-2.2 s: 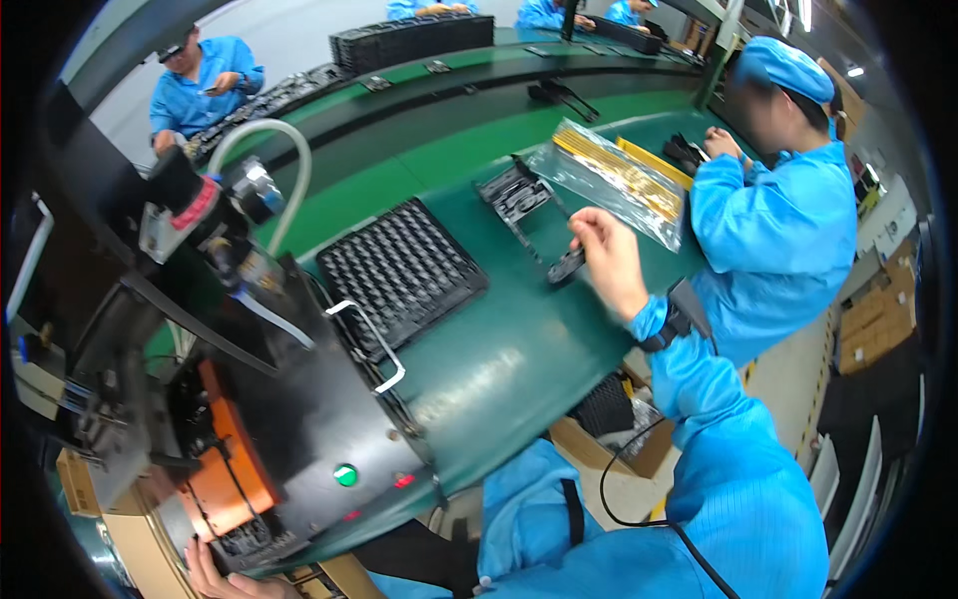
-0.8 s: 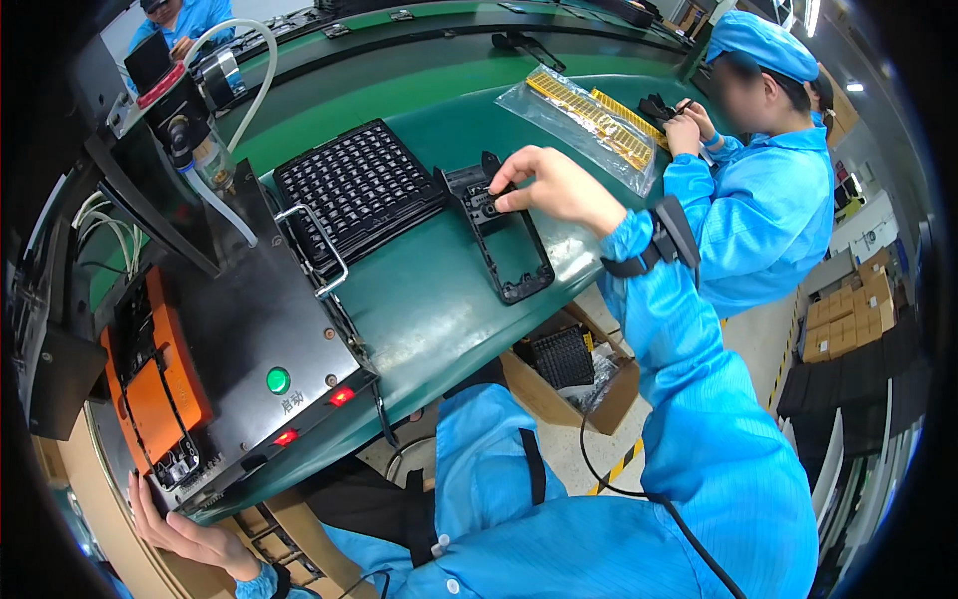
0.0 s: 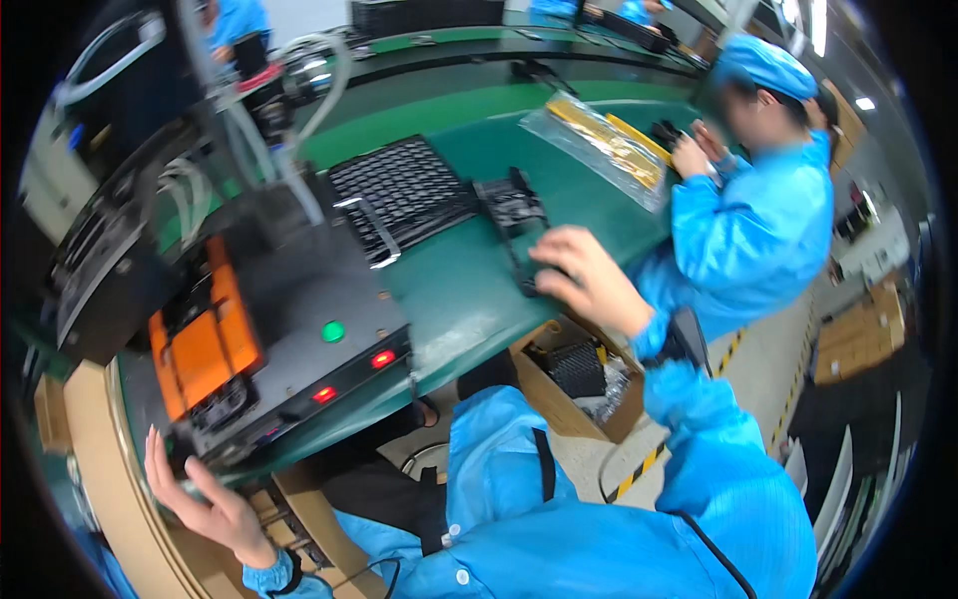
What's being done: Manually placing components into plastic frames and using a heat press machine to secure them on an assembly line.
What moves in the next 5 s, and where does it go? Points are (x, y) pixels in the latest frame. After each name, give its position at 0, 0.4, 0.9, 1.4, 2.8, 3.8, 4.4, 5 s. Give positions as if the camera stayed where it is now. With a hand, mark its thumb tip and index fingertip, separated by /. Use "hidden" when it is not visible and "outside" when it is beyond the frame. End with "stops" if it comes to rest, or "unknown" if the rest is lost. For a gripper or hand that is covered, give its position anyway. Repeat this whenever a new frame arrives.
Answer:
black plastic frame: (202, 341) (206, 337) (262, 595) (340, 589) hidden hidden hidden hidden
black plastic frame: (519, 228) (575, 252) (353, 380) (243, 403) (208, 345) stops
black plastic frame: (539, 76) (539, 76) (539, 76) (539, 76) (539, 76) (539, 76) (539, 76) (496, 81)
left hand: (183, 463)/(155, 436) (243, 383)/(218, 348) outside (302, 594)/(310, 594) (199, 425)/(161, 374) (218, 469)/(177, 452) (218, 472)/(176, 458) (235, 468)/(184, 463)
right hand: (549, 281)/(541, 255) (587, 342)/(581, 312) (427, 507)/(381, 478) (324, 469)/(282, 444) (281, 393)/(273, 311) (397, 238)/(396, 231) (433, 153)/(431, 152) (508, 116)/(510, 115)

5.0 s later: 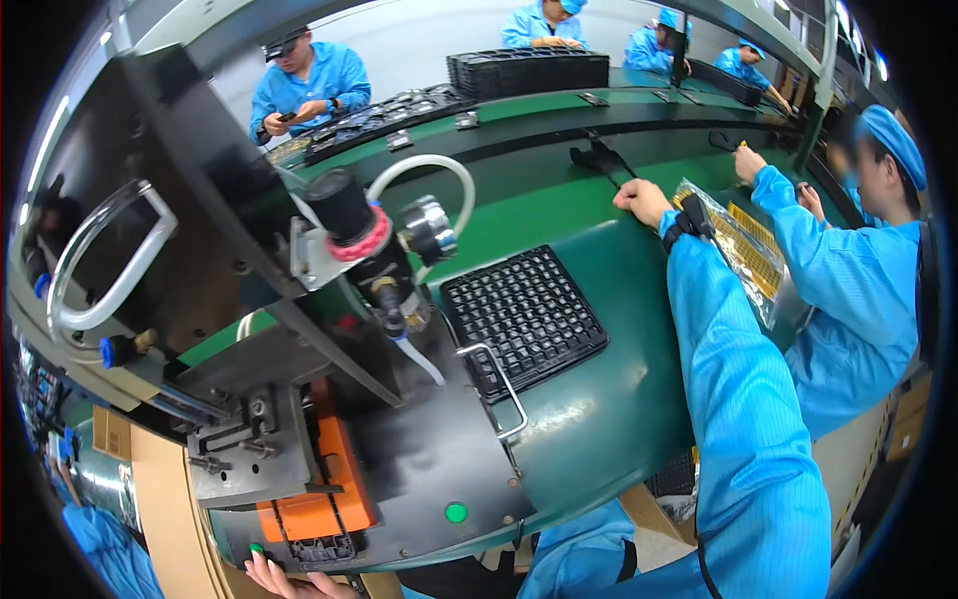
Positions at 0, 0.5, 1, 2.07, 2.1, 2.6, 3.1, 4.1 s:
black plastic frame: (307, 502) (307, 502) (307, 502) (307, 502) (307, 502) (310, 488) (290, 553) outside
black plastic frame: (605, 165) (622, 207) (657, 339) (657, 339) (657, 339) (684, 357) (591, 518) (291, 555)
left hand: (319, 572)/(265, 561) (306, 571)/(262, 558) (293, 561)/(250, 548) (296, 565)/(253, 551) (297, 565)/(253, 551) (347, 550)/(326, 528) outside outside
right hand: (618, 204)/(619, 202) (621, 260)/(619, 256) (686, 369)/(682, 361) (664, 316)/(661, 306) (665, 316)/(660, 306) (675, 421)/(677, 398) outside/(579, 596) (335, 598)/(311, 582)

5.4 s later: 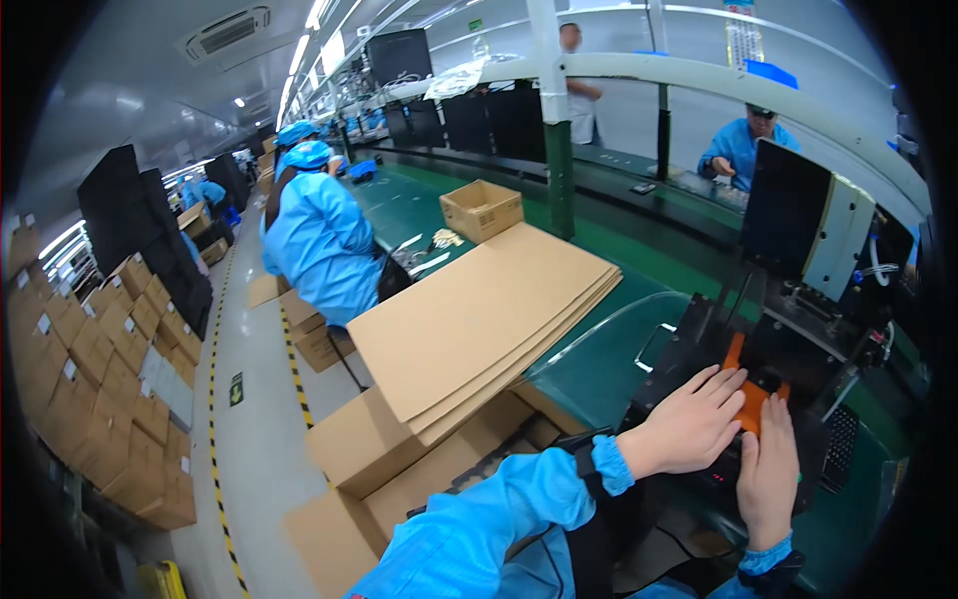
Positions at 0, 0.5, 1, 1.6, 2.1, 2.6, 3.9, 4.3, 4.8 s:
left hand: (733, 420)/(734, 396) (667, 432)/(682, 389) (659, 422)/(667, 382) (656, 419)/(662, 381) (662, 428)/(659, 388) (672, 432)/(663, 390) (645, 407)/(656, 372) (644, 407)/(655, 373) unknown
right hand: (753, 438)/(771, 405) (768, 500)/(793, 469) (816, 455)/(818, 448) (799, 445)/(799, 442) (854, 462)/(853, 458) (898, 446)/(896, 450) (857, 518)/(857, 517) (852, 513)/(852, 512) (843, 508)/(848, 499)

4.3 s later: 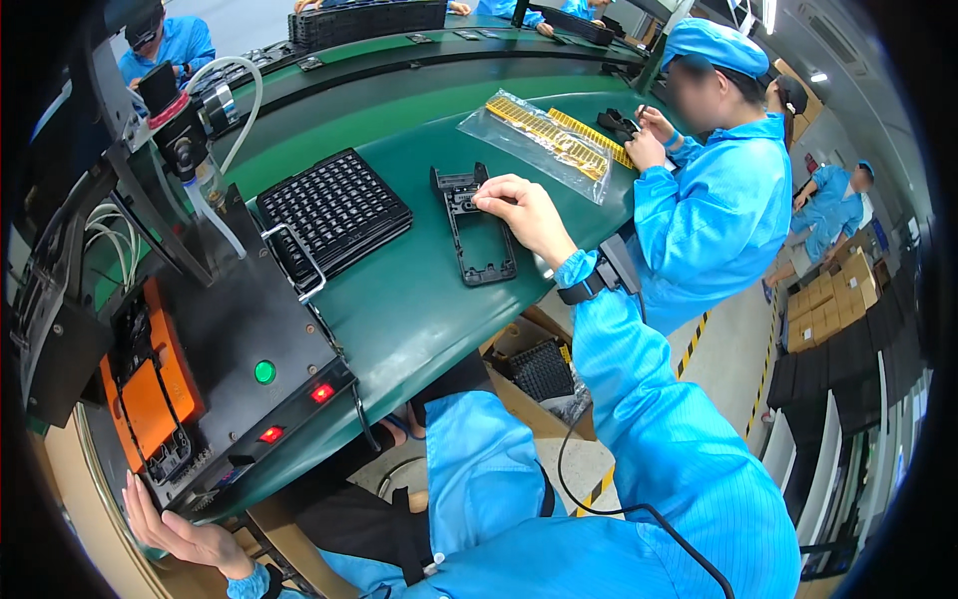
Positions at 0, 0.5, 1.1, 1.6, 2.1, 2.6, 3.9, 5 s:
black plastic frame: (150, 401) (150, 401) (150, 401) (138, 394) (146, 535) outside hidden hidden
black plastic frame: (474, 226) (474, 226) (474, 226) (477, 240) (379, 403) (199, 511) (141, 408) (151, 408)
right hand: (483, 203)/(481, 200) (464, 210)/(459, 199) (484, 201)/(470, 191) (478, 302)/(475, 282) (430, 515)/(399, 482) (280, 558)/(264, 506) (183, 470)/(157, 439) (359, 217)/(357, 215)

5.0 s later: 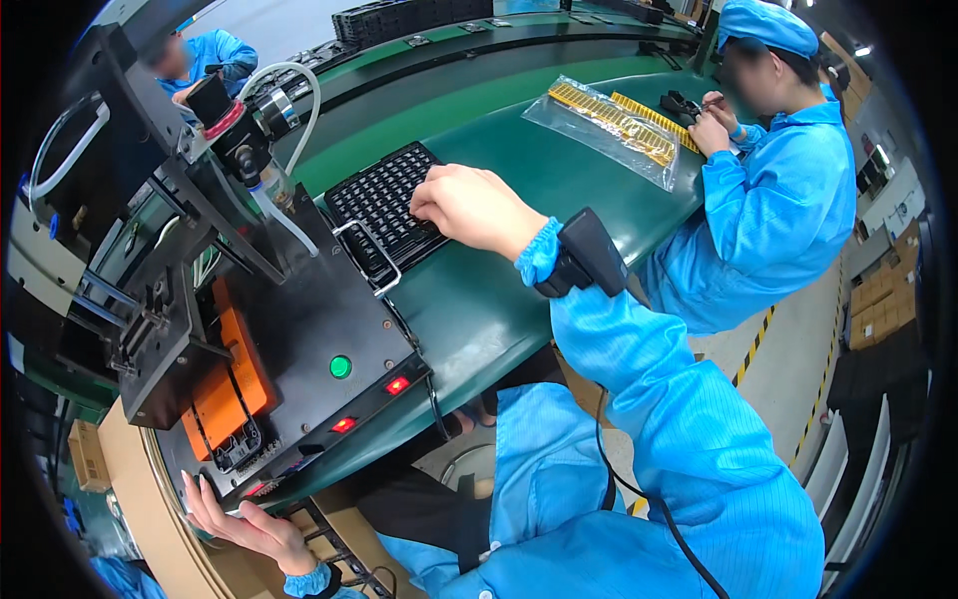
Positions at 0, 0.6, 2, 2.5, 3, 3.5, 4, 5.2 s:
black plastic frame: (220, 397) (220, 397) (220, 397) (220, 397) (214, 389) outside (342, 594) (322, 587)
left hand: (238, 504)/(197, 478) (233, 505)/(199, 483) outside outside/(357, 597) (250, 439)/(223, 405) outside outside (377, 512)/(371, 503)
right hand: (426, 211)/(424, 210) (459, 202)/(455, 197) (577, 136)/(576, 126) (536, 167)/(533, 159) (522, 186)/(518, 185) (536, 180)/(533, 175) (544, 172)/(540, 165) (489, 137)/(485, 135)

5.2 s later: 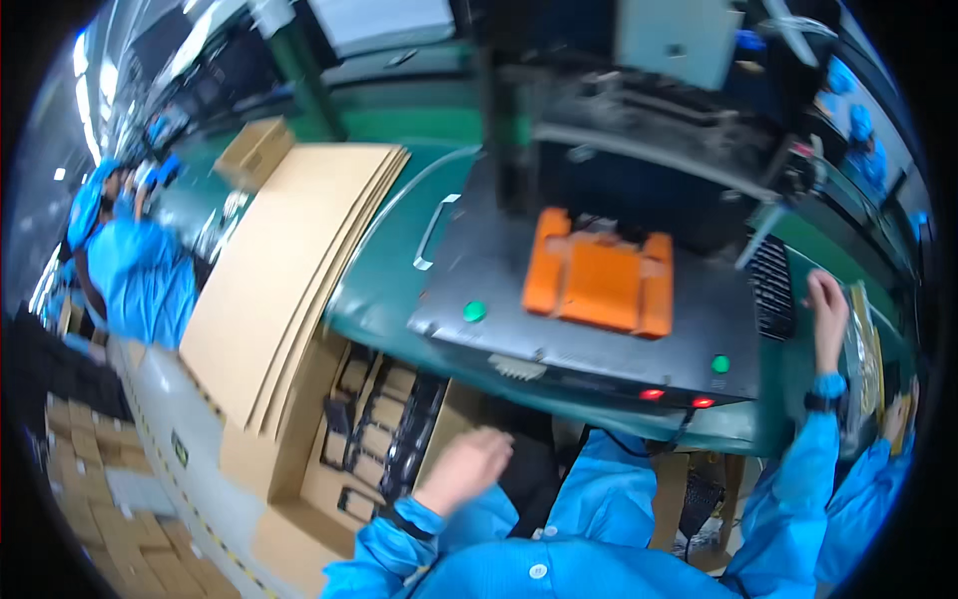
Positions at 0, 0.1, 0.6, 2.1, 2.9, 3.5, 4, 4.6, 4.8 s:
left hand: (496, 447)/(495, 436) (552, 476)/(554, 464) (555, 477)/(547, 473) (598, 458)/(590, 456) (581, 461)/(571, 451) (591, 480)/(592, 469) outside unknown
right hand: (813, 281)/(809, 276) (792, 265)/(790, 264) (776, 261)/(773, 257) (793, 266)/(789, 263) (782, 270)/(783, 265) (772, 258)/(773, 255) (778, 264)/(776, 261) stops

